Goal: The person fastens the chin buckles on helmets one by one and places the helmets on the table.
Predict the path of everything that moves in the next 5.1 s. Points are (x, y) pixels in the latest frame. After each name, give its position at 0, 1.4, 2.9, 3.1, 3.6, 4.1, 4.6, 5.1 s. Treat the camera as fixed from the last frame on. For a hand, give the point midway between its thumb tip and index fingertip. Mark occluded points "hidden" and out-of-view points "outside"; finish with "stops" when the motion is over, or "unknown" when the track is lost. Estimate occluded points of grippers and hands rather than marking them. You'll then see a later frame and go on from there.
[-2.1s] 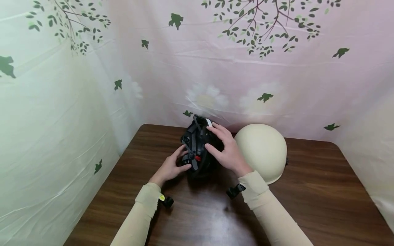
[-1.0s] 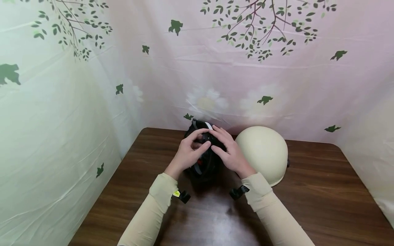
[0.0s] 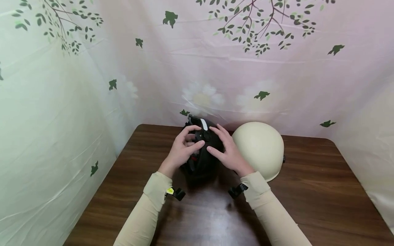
black helmet: (202, 148) (204, 145) (202, 146) (202, 146) (201, 146) (200, 146) (199, 148) (200, 156)
left hand: (204, 136) (187, 131) (186, 133) (186, 133) (187, 134) (188, 135) (189, 138) (201, 149)
right hand: (212, 138) (216, 137) (220, 136) unknown

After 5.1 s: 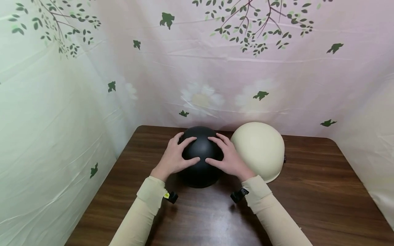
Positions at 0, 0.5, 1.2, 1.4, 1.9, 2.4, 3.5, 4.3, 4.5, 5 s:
black helmet: (199, 156) (200, 155) (198, 151) stops
left hand: (200, 150) (202, 148) (200, 143) (199, 142) (200, 140) (207, 136) (238, 157) stops
right hand: (210, 149) (218, 146) (252, 136) (254, 137) (257, 140) (258, 143) stops

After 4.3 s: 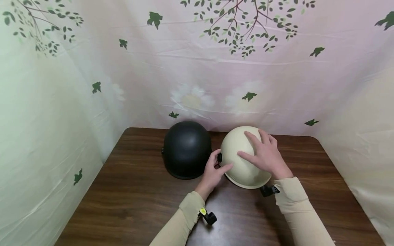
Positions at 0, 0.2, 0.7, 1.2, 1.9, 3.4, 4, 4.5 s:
cream helmet: (246, 157) (247, 157) (247, 158) (247, 157) (248, 154) (248, 151) stops
left hand: (230, 157) (230, 157) (230, 158) (229, 156) (229, 152) (231, 146) (231, 145) (231, 141)
right hand: (247, 143) (247, 144) (248, 144) (251, 143) (259, 137) (268, 132) (270, 132) (272, 132)

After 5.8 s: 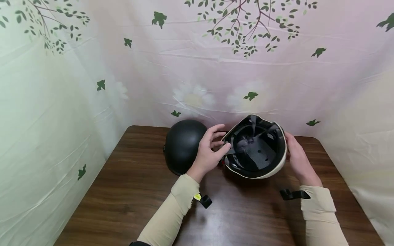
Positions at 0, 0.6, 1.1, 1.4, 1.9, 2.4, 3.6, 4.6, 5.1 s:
left hand: (231, 135) (218, 140) (213, 146) (214, 147) (215, 148) (219, 146) (221, 136) (222, 133) (221, 132)
right hand: (288, 135) (289, 139) (285, 143) (281, 147) (279, 145) (286, 140) (251, 133) (245, 143) (244, 148)

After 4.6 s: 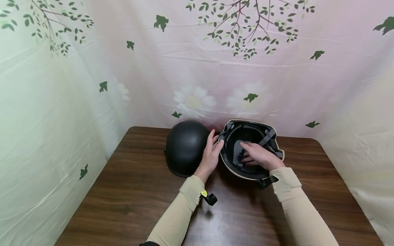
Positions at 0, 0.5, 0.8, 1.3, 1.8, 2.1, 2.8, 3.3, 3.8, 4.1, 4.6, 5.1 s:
left hand: (222, 134) (221, 133) (221, 131) (222, 129) (222, 126) (225, 128) (227, 129) (227, 129) (227, 129) (228, 131) (231, 135) (231, 137)
right hand: (245, 144) (243, 149) (244, 150) (245, 148) (244, 145) (242, 140) (237, 140) (238, 139) (238, 137) (239, 138) stops

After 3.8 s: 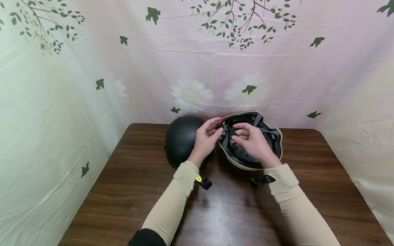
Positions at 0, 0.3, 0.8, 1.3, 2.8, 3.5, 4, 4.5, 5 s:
left hand: (225, 123) (226, 125) (229, 129) (230, 131) (232, 134) stops

